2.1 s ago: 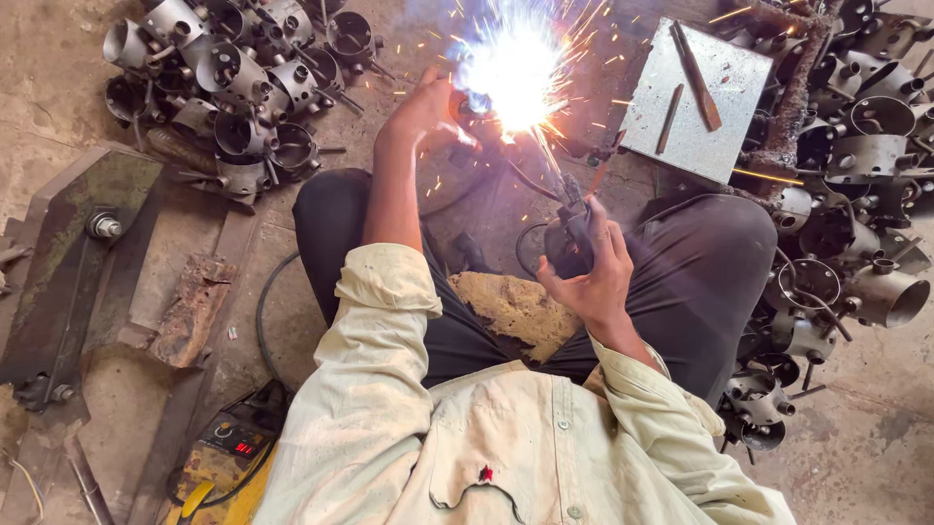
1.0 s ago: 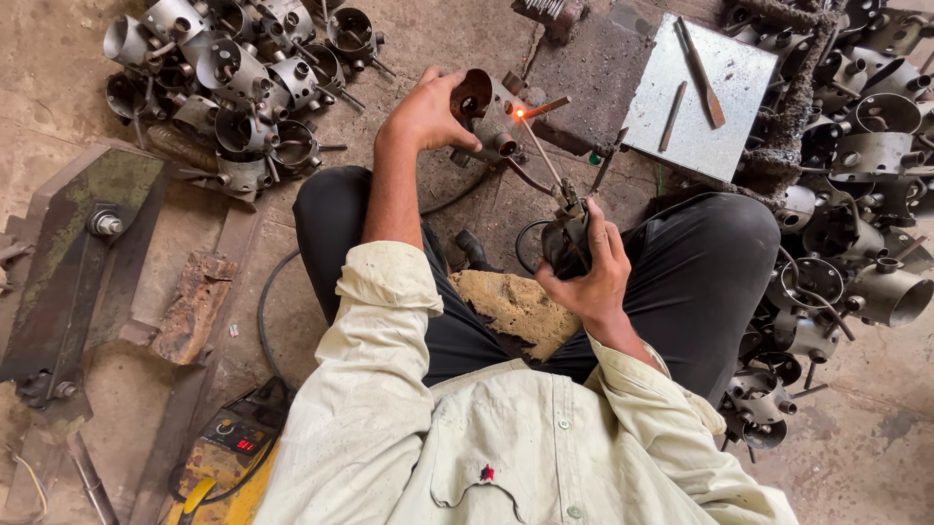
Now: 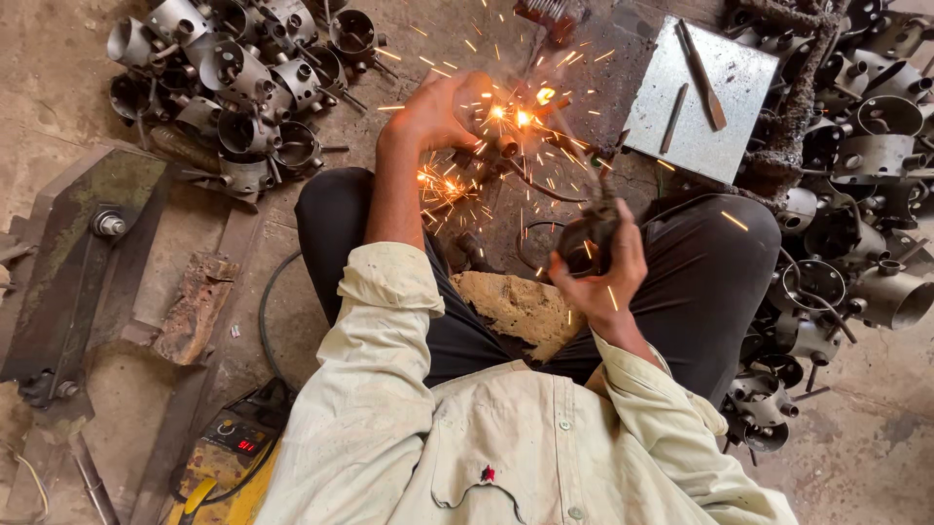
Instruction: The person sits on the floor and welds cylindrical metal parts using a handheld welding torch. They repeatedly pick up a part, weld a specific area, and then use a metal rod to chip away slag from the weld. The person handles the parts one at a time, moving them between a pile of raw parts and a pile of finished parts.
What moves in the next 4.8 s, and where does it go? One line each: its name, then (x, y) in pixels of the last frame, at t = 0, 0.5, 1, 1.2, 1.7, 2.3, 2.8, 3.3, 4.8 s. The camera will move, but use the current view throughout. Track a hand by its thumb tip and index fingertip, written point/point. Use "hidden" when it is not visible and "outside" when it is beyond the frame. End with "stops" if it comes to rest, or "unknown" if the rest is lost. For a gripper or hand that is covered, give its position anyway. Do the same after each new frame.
black welding electrode holder: (595, 233) (625, 236) (656, 231) (658, 227) (636, 229) (594, 220) (590, 219) stops
perforated steel cylinder with pins: (489, 111) (491, 115) (509, 137) (507, 138) (499, 90) (498, 89) (493, 90) (489, 91) (488, 96)
left hand: (475, 149)/(467, 67) (491, 138)/(459, 57) (505, 95)/(490, 75) (480, 97)/(495, 81) (464, 91)/(448, 48) (454, 99)/(457, 50) (460, 97)/(461, 43) (462, 96)/(460, 54) (454, 105)/(425, 55)
right hand: (558, 249)/(620, 197) (585, 248)/(660, 198) (613, 240)/(702, 200) (613, 239)/(695, 194) (597, 248)/(672, 194) (559, 249)/(616, 188) (553, 247)/(614, 187) stops

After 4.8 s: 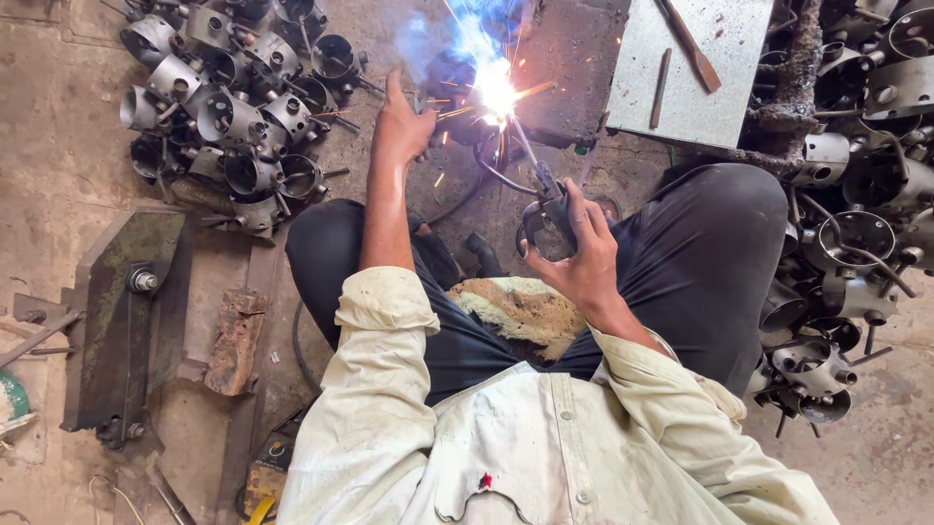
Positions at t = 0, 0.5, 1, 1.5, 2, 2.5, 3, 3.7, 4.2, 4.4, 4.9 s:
left hand: (427, 115)/(391, 72) (428, 110)/(393, 63) (427, 110)/(395, 65) (438, 111)/(402, 72) (439, 110)/(403, 77) (429, 110)/(416, 77) stops
right hand: (530, 242)/(572, 177) (535, 245)/(575, 178) (533, 245)/(572, 178) (529, 242)/(573, 178) (535, 237)/(588, 178) (534, 241)/(579, 177) (531, 240)/(587, 189) (526, 243)/(574, 189) (524, 238)/(581, 190) (526, 241)/(577, 190) (524, 242)/(571, 186)

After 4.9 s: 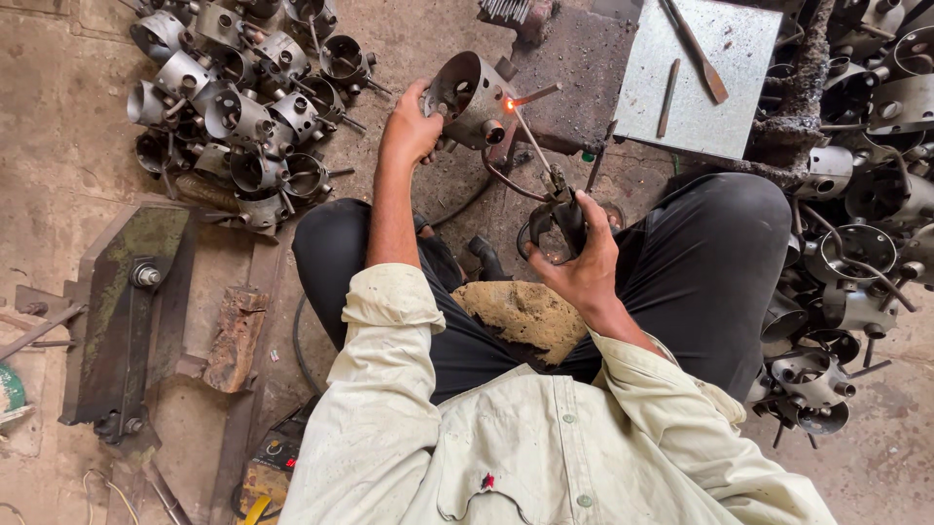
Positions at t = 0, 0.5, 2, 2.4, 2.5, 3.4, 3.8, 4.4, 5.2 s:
black welding electrode holder: (568, 214) (567, 214) (854, 298) (750, 310) (742, 321) (786, 338) (786, 338) (786, 338) hidden
perforated steel cylinder with pins: (473, 99) (471, 99) (188, 51) hidden hidden hidden hidden hidden hidden
perforated steel cylinder with pins: hidden hidden hidden hidden hidden (659, 391) (659, 391) (736, 379) (546, 80)
left hand: (435, 116)/(436, 82) (442, 110)/(435, 75) (363, 76)/(308, 34) (353, 74)/(341, 41) (358, 76)/(342, 37) (432, 89)/(428, 71) (422, 87)/(420, 70) (482, 104)/(487, 76) (420, 58)/(412, 27)
right hand: (532, 246)/(581, 192) (530, 243)/(579, 193) (898, 289)/(862, 263) (760, 293)/(734, 291) (739, 299)/(706, 298) (846, 402)/(828, 386) (662, 396)/(671, 391) (713, 383)/(714, 396) (584, 106)/(583, 115)

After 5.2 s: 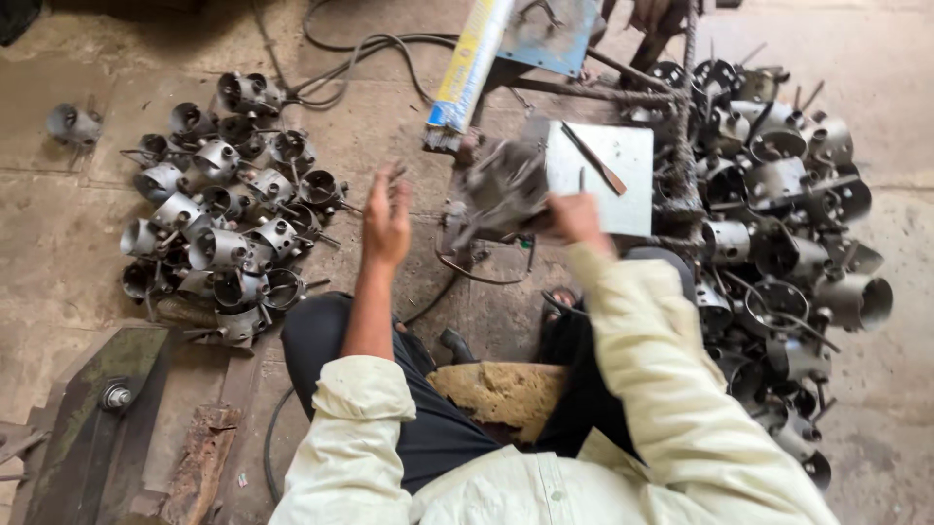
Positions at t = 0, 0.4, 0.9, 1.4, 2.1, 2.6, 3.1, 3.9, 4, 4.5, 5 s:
perforated steel cylinder with pins: (506, 187) (459, 177) (467, 171) (470, 175) (464, 179) (464, 197) (455, 185) (447, 181) (448, 184) stops
flat-tipped steel chisel: (593, 157) (587, 135) (615, 116) (564, 163) (530, 177) (609, 137) (599, 144) (510, 187) (519, 183) (596, 134) (525, 171)
left hand: (406, 183)/(397, 161) (479, 222)/(441, 155) (467, 223)/(439, 151) (468, 220)/(438, 148) (464, 220)/(437, 150) (451, 198)/(417, 175) (415, 199)/(409, 193) (420, 201)/(407, 174) (420, 201)/(406, 173) (417, 202)/(416, 168) (449, 186)/(412, 170)
right hand: (543, 201)/(543, 208) (583, 130)/(594, 122) (617, 133)/(623, 129) (544, 166)/(546, 152) (523, 173)/(523, 165) (580, 140)/(582, 133) (568, 145)/(574, 138) (506, 190)/(506, 176) (509, 186)/(509, 174) (579, 141)/(598, 117) (525, 196)/(535, 177)

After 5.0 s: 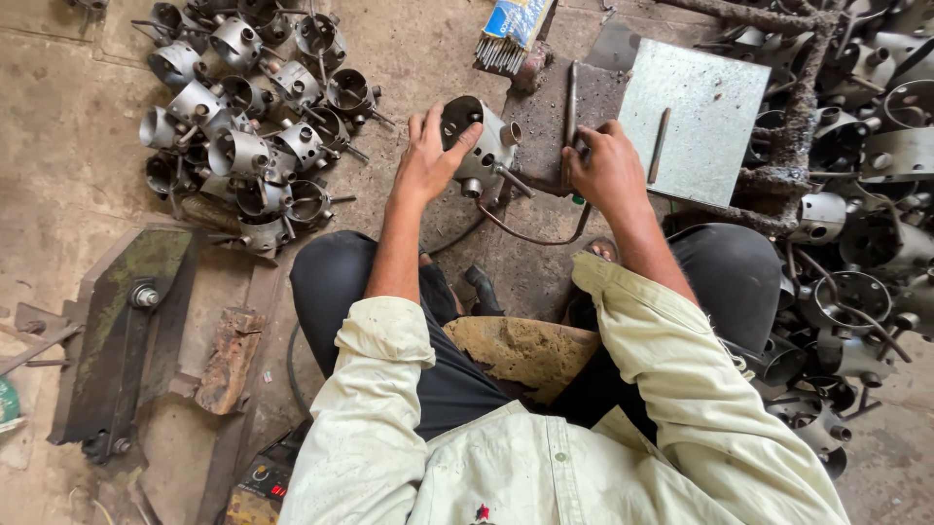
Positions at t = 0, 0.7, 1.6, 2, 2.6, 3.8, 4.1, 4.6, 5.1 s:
black welding electrode holder: hidden hidden (914, 231) (663, 224) (575, 237) (575, 232) stops
left hand: (478, 128)/(439, 98) (480, 131)/(433, 94) (447, 108)/(436, 94) stops
right hand: (563, 152)/(580, 129) (764, 351)/(731, 369) (855, 261)/(878, 220) (622, 244)/(688, 193) (549, 271)/(589, 223) stops

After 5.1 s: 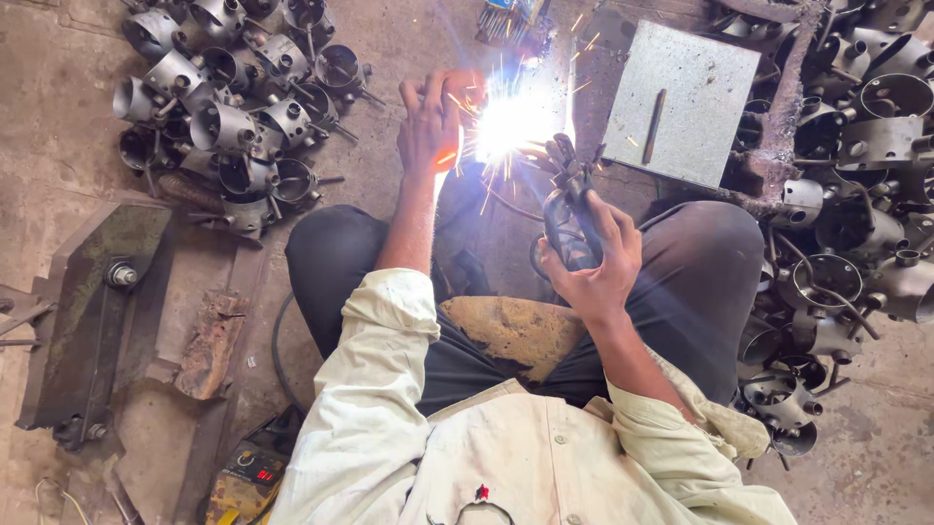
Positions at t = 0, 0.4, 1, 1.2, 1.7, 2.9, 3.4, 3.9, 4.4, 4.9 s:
black welding electrode holder: (579, 203) (578, 201) (646, 196) (655, 198) (662, 198) (610, 203) (583, 195) (585, 194) (580, 188) (577, 187)
perforated steel cylinder with pins: (470, 115) (470, 113) (473, 119) (473, 125) (465, 93) (483, 102) stops
left hand: (451, 89)/(445, 76) (451, 84)/(442, 71) (452, 86)/(443, 74) (449, 90)/(438, 82) (438, 104)/(426, 107) (484, 125)/(486, 111) (472, 126)/(479, 107) (472, 126)/(470, 111) stops
right hand: (547, 244)/(592, 195) (547, 244)/(591, 194) (591, 224)/(669, 189) (599, 222)/(677, 188) (610, 217)/(688, 189) (560, 232)/(635, 192) (542, 232)/(601, 184) (547, 225)/(603, 180) (543, 228)/(596, 177) (542, 227)/(595, 177)

